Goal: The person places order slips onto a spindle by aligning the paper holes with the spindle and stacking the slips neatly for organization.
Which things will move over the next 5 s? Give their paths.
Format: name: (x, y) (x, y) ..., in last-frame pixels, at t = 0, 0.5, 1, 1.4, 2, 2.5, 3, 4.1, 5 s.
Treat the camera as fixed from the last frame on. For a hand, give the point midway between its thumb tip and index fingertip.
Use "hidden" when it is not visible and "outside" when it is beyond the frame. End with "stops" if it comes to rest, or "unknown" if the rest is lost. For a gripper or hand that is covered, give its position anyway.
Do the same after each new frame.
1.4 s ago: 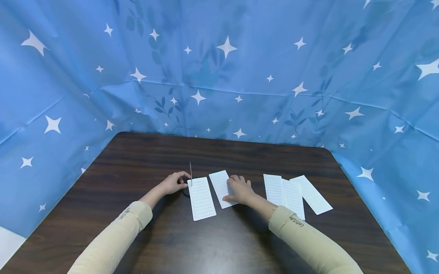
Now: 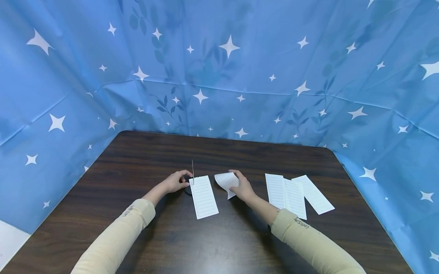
white lined order slip: (227, 183) (226, 178) (223, 174) (221, 174) (216, 171) (211, 167) (205, 169) stops
left hand: (193, 181) (194, 182) (193, 181) (194, 181) (190, 176) (188, 163) (193, 153) (195, 155) (196, 158)
right hand: (234, 180) (237, 182) (233, 178) (230, 178) (223, 175) (218, 172) (213, 172) (210, 174) (210, 176)

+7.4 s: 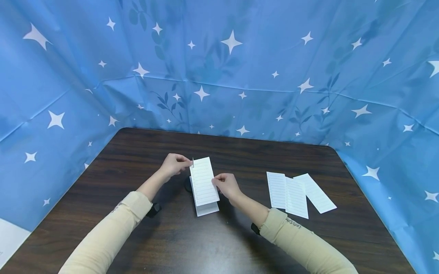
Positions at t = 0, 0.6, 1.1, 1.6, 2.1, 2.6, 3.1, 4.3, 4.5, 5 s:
white lined order slip: (204, 180) (204, 187) (204, 193) stops
left hand: (194, 164) (193, 172) (193, 177) (193, 178) (193, 177) (194, 177) (194, 177) (194, 182) stops
right hand: (215, 182) (217, 189) (217, 194) (219, 196) (217, 192) (217, 193) (217, 193) (239, 189) (246, 189) (267, 188)

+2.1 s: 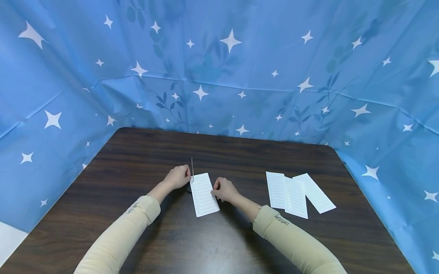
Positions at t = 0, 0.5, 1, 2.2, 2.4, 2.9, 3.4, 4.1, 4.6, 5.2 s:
right hand: (217, 192) (216, 194) (216, 194) (239, 189) (246, 189) (266, 188) (278, 187) (295, 194) (301, 199) (300, 197)

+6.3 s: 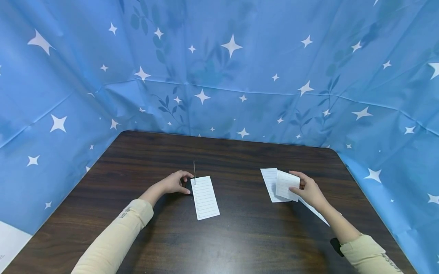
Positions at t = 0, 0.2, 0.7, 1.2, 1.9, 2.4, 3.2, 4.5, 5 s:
white lined order slip: (287, 186) (282, 188) (277, 186) (273, 192) (257, 186) (245, 191) (225, 183) (205, 176) (206, 176)
left hand: (195, 186) (195, 186) (194, 186) (194, 186) (194, 185) (194, 185) (193, 182) (195, 158) (197, 160)
right hand: (294, 181) (290, 179) (286, 181) (278, 179) (268, 178) (255, 181) (235, 176) (214, 170) (215, 171)

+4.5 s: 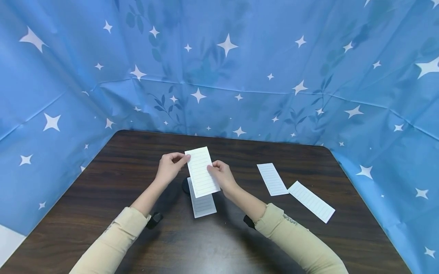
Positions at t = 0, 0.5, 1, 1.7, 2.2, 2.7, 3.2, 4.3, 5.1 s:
white lined order slip: (202, 172) (203, 172) (202, 171) (202, 175) (202, 181) (201, 186) (201, 190) (202, 194) (202, 195)
left hand: (192, 157) (194, 158) (193, 158) (192, 162) (191, 166) (190, 170) (190, 175) (191, 180) (192, 178)
right hand: (211, 168) (212, 169) (211, 169) (210, 171) (211, 178) (212, 183) (213, 188) (214, 194) (214, 193)

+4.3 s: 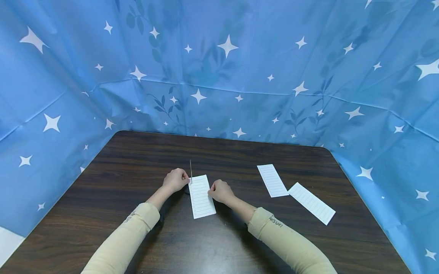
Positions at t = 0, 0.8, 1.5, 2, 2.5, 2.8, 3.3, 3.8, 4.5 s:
right hand: (214, 195) (214, 194) (213, 191) (218, 191) (227, 189) (230, 188) (243, 177) (255, 177) (267, 175)

